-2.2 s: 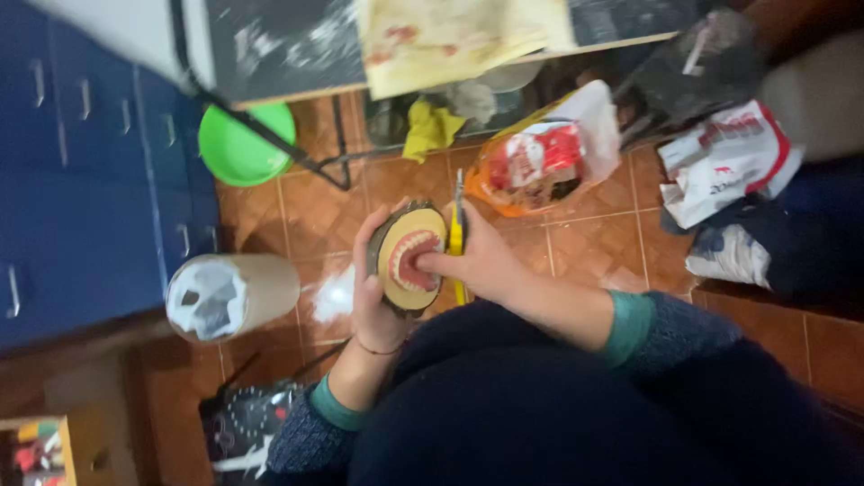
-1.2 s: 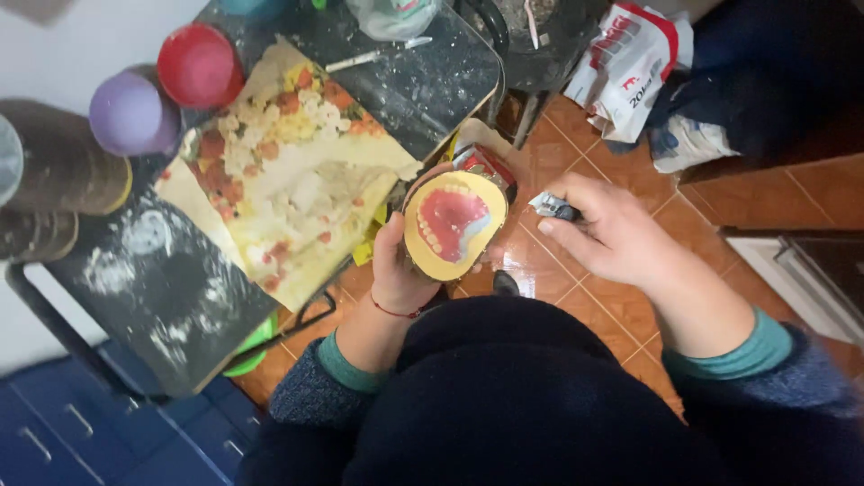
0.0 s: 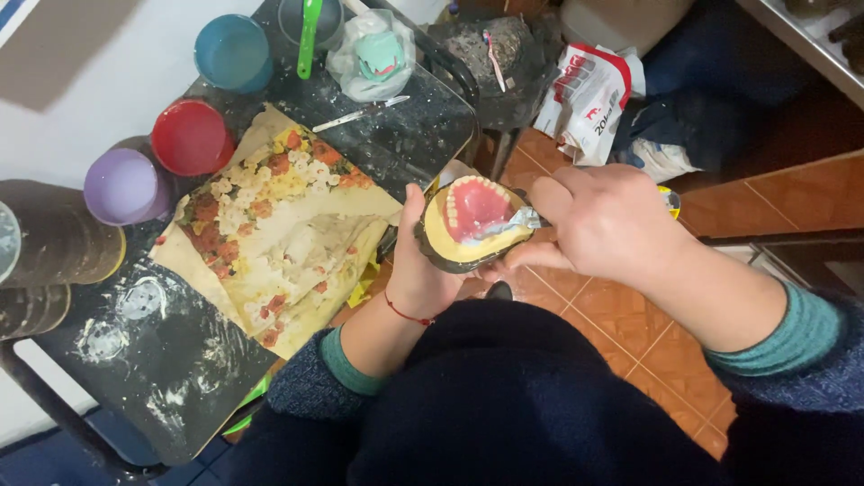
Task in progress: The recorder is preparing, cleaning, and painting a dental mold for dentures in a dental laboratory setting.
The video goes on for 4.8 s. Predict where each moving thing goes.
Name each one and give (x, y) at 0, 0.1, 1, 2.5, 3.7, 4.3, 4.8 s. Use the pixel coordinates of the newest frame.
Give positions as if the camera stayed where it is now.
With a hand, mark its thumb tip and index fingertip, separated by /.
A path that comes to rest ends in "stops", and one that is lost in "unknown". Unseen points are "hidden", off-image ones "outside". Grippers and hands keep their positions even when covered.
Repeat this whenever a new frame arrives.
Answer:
denture mold in metal flask: (475, 223) (478, 222) (465, 217) (452, 230) (443, 222) (440, 228) (420, 229)
yellow utility knife: (594, 209) (596, 207) (575, 202) (550, 226) (540, 226) (485, 241) (496, 214)
left hand: (403, 184)/(497, 199) (405, 183)/(500, 199) (406, 190)/(487, 198) (408, 224)/(435, 187) (417, 241)/(410, 176) (421, 247)/(409, 184) (385, 226)/(386, 193)
right hand: (510, 266)/(561, 210) (515, 263)/(564, 206) (504, 246)/(544, 206) (488, 256)/(521, 229) (468, 262)/(508, 222) (463, 262)/(491, 246) (499, 224)/(507, 208)

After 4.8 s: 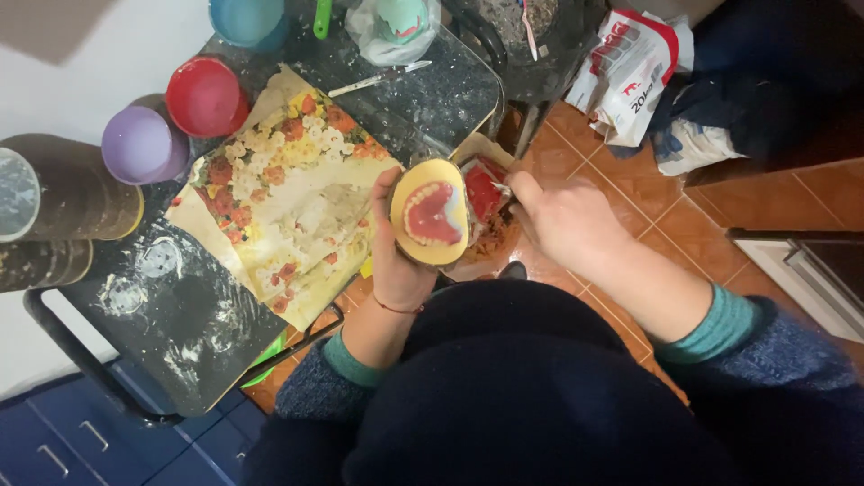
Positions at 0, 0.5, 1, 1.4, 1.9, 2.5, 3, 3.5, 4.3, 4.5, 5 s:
denture mold in metal flask: (431, 213) (440, 230) (447, 231) (446, 234) (447, 236) (447, 239) (427, 220) (423, 217) (414, 219) (409, 219) (406, 221)
yellow utility knife: (513, 200) (485, 220) (484, 226) (482, 222) (485, 223) (479, 225) (484, 231) (475, 241) (464, 238) (459, 237) (468, 236)
left hand: (393, 209)/(398, 172) (394, 247)/(419, 175) (409, 256)/(427, 179) (416, 256)/(429, 182) (403, 252)/(432, 179) (415, 255)/(431, 186) (373, 226)/(411, 164) (374, 232)/(400, 154) (375, 240)/(390, 158) (371, 242)/(387, 159) (350, 236)/(386, 166)
right hand: (516, 211)/(526, 194) (486, 230)/(496, 242) (486, 233)/(498, 244) (481, 232)/(494, 240) (488, 233)/(502, 243) (477, 231)/(495, 245) (487, 242)/(492, 248) (480, 247)/(486, 255) (465, 243)/(478, 263) (461, 241)/(472, 258) (476, 239)/(477, 261)

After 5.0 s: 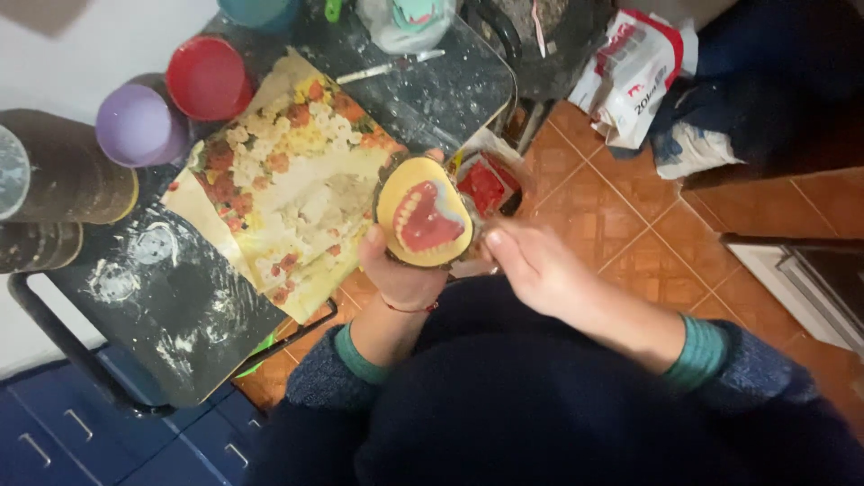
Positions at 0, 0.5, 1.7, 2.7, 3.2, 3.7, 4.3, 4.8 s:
denture mold in metal flask: (423, 212) (433, 219) (413, 222) (438, 221) (458, 235) (455, 228) (468, 234) (453, 240)
yellow utility knife: (485, 229) (484, 239) (473, 235) (492, 237) (553, 213) (495, 221) (511, 206) (526, 212)
left hand: (367, 225)/(403, 154) (390, 233)/(420, 155) (368, 265)/(371, 155) (388, 200)/(435, 156) (422, 200)/(467, 187) (442, 218)/(446, 173) (440, 220)/(466, 175) (418, 220)/(455, 181)
right hand: (493, 233)/(492, 256) (486, 250)/(504, 250) (476, 244)/(473, 242) (491, 252)/(515, 233) (500, 246)/(523, 222) (498, 220)/(497, 227) (467, 239)/(494, 172) (502, 203)/(511, 168)

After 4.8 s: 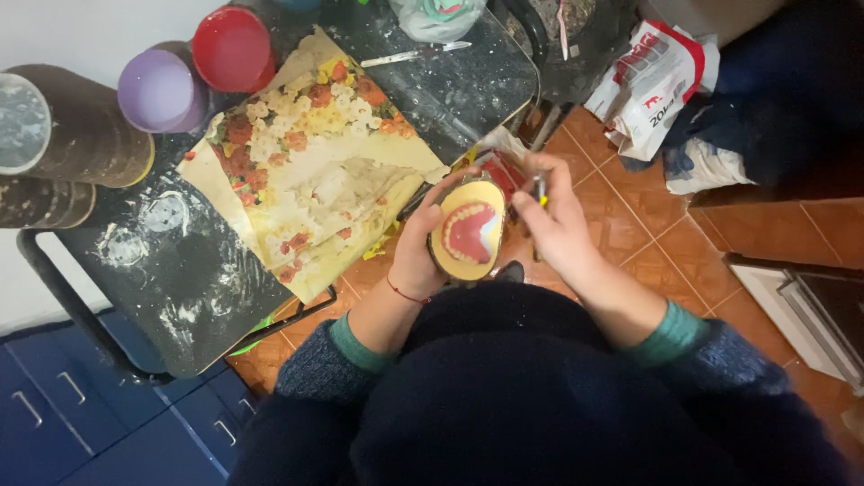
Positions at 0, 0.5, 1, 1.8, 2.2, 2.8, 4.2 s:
denture mold in metal flask: (467, 229) (419, 221) (344, 195) (333, 186) (333, 186) (333, 186) hidden
yellow utility knife: (540, 209) (556, 226) (521, 216) (476, 152) (433, 89) hidden hidden
left hand: (435, 206)/(474, 171) (396, 198)/(413, 181) (337, 162)/(345, 163) (274, 273)/(279, 256) (362, 378)/(360, 362) outside outside
right hand: (518, 198)/(528, 164) (533, 206)/(528, 190) (521, 228)/(512, 208) (473, 159)/(488, 165) (421, 114)/(442, 85) (400, 159)/(408, 158) outside

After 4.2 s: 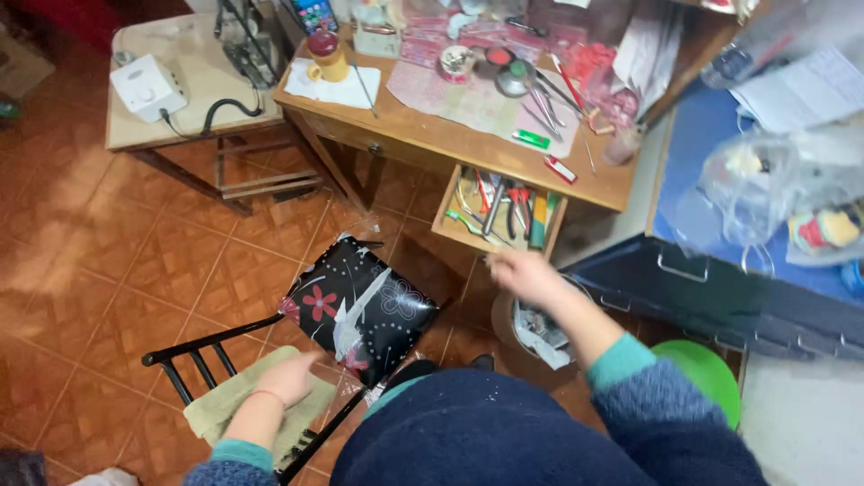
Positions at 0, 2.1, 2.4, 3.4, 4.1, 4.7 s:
black chair with floral seat: (360, 308) (346, 286) stops
small white cap: hidden (314, 194) (328, 198) (423, 145) (468, 142) (475, 149)
small plastic bottle of pink liquid: hidden hidden hidden (478, 109) (505, 108) (509, 113)
left hand: (304, 377)/(320, 354) (318, 204)/(316, 185) (329, 213)/(331, 186) (428, 158)/(426, 133) (471, 155)/(475, 124) (478, 162)/(480, 136)

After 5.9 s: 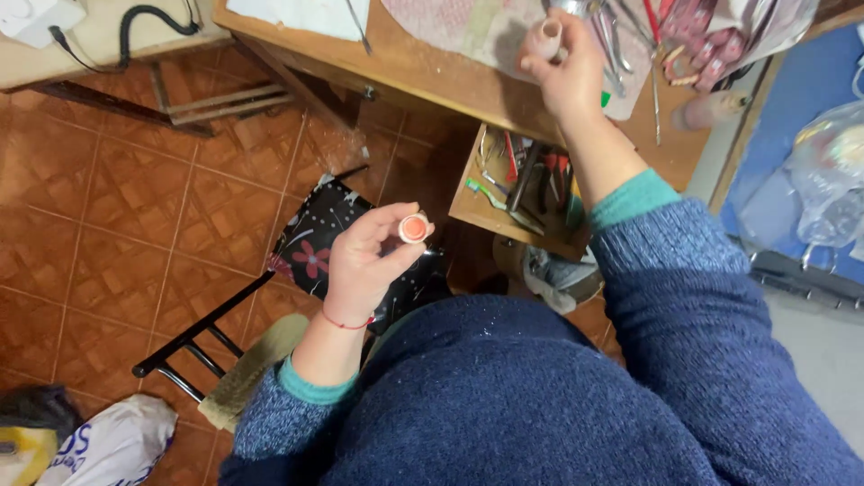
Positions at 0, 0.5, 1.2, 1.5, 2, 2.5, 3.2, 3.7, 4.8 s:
small white cap: (413, 228) (396, 238) (412, 261) (424, 280) (562, 329) outside outside outside outside
blue paintbrush: hidden hidden hidden (491, 177) (687, 401) outside outside outside outside
left hand: (421, 249)/(416, 209) (403, 255)/(397, 221) (418, 280)/(414, 246) (429, 296)/(426, 264) (552, 347)/(573, 318) outside outside outside outside
right hand: (525, 67)/(547, 21) (510, 172)/(506, 173) (500, 184)/(495, 183) (492, 185)/(495, 178) (711, 373)/(711, 361) outside outside outside outside

